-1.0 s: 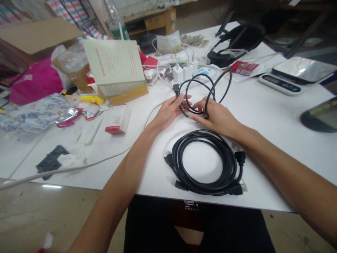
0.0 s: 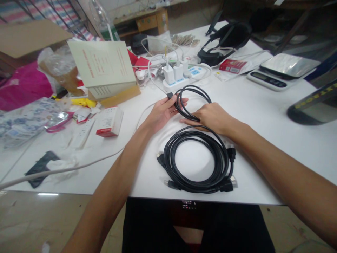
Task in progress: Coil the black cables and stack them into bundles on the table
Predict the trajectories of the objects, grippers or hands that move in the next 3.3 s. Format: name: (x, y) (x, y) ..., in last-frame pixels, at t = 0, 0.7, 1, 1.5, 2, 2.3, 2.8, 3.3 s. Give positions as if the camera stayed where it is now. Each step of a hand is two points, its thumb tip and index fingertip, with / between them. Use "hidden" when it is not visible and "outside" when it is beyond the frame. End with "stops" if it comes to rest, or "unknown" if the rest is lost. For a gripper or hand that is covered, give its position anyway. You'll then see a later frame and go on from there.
black HDMI cable: (193, 103) (192, 104) (193, 103) (197, 94) (217, 74) (181, 102) (176, 116) (179, 114)
black HDMI cable: (196, 159) (196, 159) (196, 159) (196, 159) (190, 144) (178, 125) (176, 122) (179, 118)
black HDMI cable: (196, 162) (196, 162) (196, 162) (196, 162) (189, 145) (178, 127) (176, 124) (179, 120)
black HDMI cable: (196, 164) (196, 164) (196, 164) (196, 164) (189, 147) (178, 129) (176, 126) (179, 121)
left hand: (178, 94)/(182, 96) (182, 93)/(189, 93) (183, 96)/(189, 97) (197, 123)/(201, 112) (189, 129)/(196, 116) (175, 112)/(179, 102) (176, 107)/(176, 98) (165, 88)/(172, 95)
right hand: (182, 123)/(195, 122) (194, 125)/(194, 123) (191, 125)/(196, 122) (192, 106)/(195, 106) (210, 80)/(208, 95) (182, 124)/(190, 125) (174, 154)/(184, 134) (175, 141)/(186, 127)

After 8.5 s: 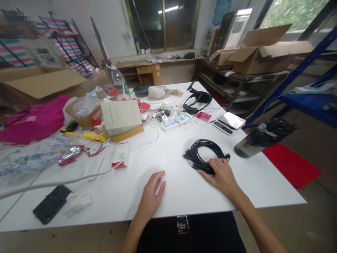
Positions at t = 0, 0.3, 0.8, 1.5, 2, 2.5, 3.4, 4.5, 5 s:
black HDMI cable: (206, 155) (209, 149) (209, 140) (219, 129) (217, 141) (205, 191) (186, 179) (200, 165) (177, 173)
black HDMI cable: (206, 156) (210, 151) (211, 142) (212, 146) stops
black HDMI cable: (206, 157) (212, 152) (214, 144) (220, 156) stops
black HDMI cable: (206, 158) (212, 153) (214, 145) (221, 158) stops
left hand: (164, 182)/(165, 173) (162, 180)/(164, 174) (162, 180)/(164, 176) (161, 180)/(164, 178) (163, 181)/(164, 177) (164, 184)/(164, 176) (174, 191)/(174, 187) (170, 188)/(171, 188) (165, 184)/(165, 182)
right hand: (200, 171)/(207, 167) (201, 163)/(208, 161) (204, 150)/(206, 151) (218, 130)/(217, 136) unknown

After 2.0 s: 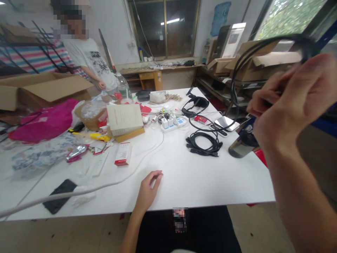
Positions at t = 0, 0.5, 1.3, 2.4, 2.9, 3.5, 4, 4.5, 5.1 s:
black HDMI cable: (206, 138) (183, 165) (182, 170) (191, 157) (172, 163) (176, 165) (174, 167) (177, 172) (177, 172)
left hand: (161, 176)/(162, 173) (163, 179)/(162, 172) (172, 186)/(171, 182) (168, 183)/(169, 183) (164, 179)/(163, 177) (167, 181)/(164, 165) (166, 180)/(167, 172) (166, 180)/(165, 169) (167, 181)/(168, 173)

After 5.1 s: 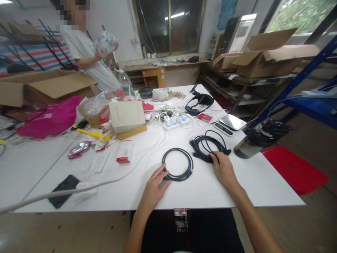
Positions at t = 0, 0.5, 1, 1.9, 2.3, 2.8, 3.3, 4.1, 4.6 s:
black HDMI cable: (177, 164) (177, 164) (177, 164) (177, 164) (177, 164) (186, 176) (185, 171) (182, 172) (182, 172)
black HDMI cable: (213, 143) (223, 143) (254, 141) (224, 158) (188, 177) (187, 172) (185, 171) (182, 172) (182, 172)
left hand: (169, 181)/(170, 173) (172, 183)/(172, 180) (172, 186)/(172, 178) (183, 195)/(188, 190) (181, 194)/(187, 190) (179, 192)/(180, 181) (179, 193)/(184, 183) (177, 190)/(166, 165) (177, 190)/(170, 169)

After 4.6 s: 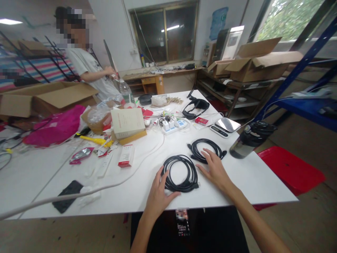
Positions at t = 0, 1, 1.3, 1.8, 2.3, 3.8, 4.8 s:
black HDMI cable: (206, 150) (210, 153) (211, 152) (207, 144) (202, 131) (175, 167) (171, 174)
left hand: (176, 192)/(169, 171) (176, 189)/(170, 172) (176, 189)/(170, 172) (176, 189)/(170, 173) (170, 184)/(168, 167) (154, 176)/(161, 171) (170, 183)/(175, 198)
right hand: (198, 166)/(199, 154) (204, 162)/(204, 161) (207, 160)/(206, 160) unknown

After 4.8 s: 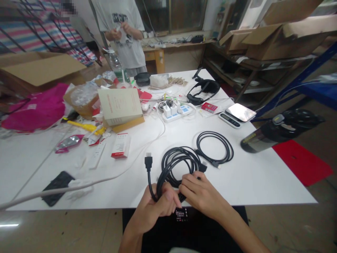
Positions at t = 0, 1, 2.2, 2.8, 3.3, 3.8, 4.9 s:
black HDMI cable: (173, 172) (181, 165) stops
black HDMI cable: (215, 148) (215, 148) (221, 147) (186, 162) (228, 146) hidden (195, 162)
left hand: (172, 191)/(178, 207) (184, 187)/(186, 176) (186, 190)/(185, 178) (174, 186)/(178, 174) (175, 179)/(176, 172) (176, 179)/(177, 169) (182, 176)/(183, 169)
right hand: (182, 189)/(185, 195) (193, 176)/(197, 155) (211, 160)/(216, 159) (182, 181)/(183, 180) (310, 146)/(276, 147) unknown

